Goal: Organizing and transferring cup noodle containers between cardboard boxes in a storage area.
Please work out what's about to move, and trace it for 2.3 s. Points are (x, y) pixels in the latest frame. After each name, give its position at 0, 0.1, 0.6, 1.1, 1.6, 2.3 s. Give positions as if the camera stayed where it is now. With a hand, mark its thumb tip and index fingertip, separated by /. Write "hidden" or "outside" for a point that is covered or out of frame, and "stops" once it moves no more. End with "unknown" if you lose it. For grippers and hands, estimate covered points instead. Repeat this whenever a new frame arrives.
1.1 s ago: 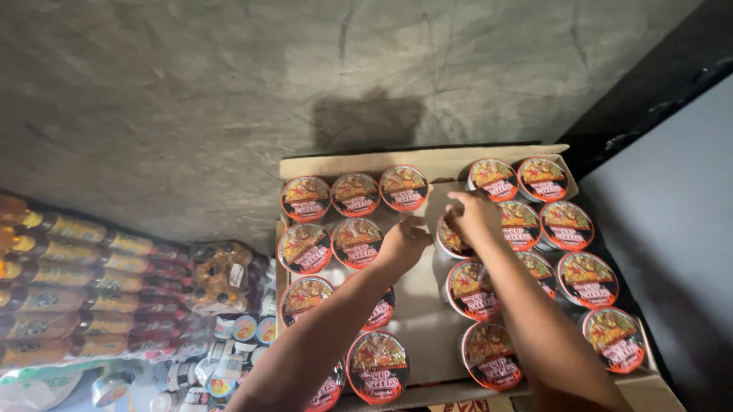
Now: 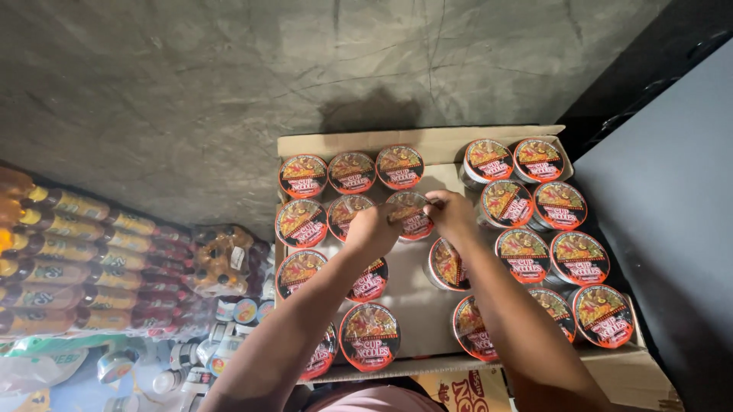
cup noodle container with red and black lid: (452, 263) (452, 263) (452, 263) (452, 262) (424, 264) (431, 272)
left hand: (399, 222)/(399, 207) (396, 223)/(397, 213) (410, 245)/(411, 225) (427, 273)/(428, 249) (413, 299)/(406, 263) (417, 296)/(409, 262)
right hand: (425, 207)/(427, 197) (424, 207)/(426, 196) (462, 229)/(464, 216) (462, 252)/(455, 236) (438, 257)/(437, 241) (480, 302)/(474, 268)

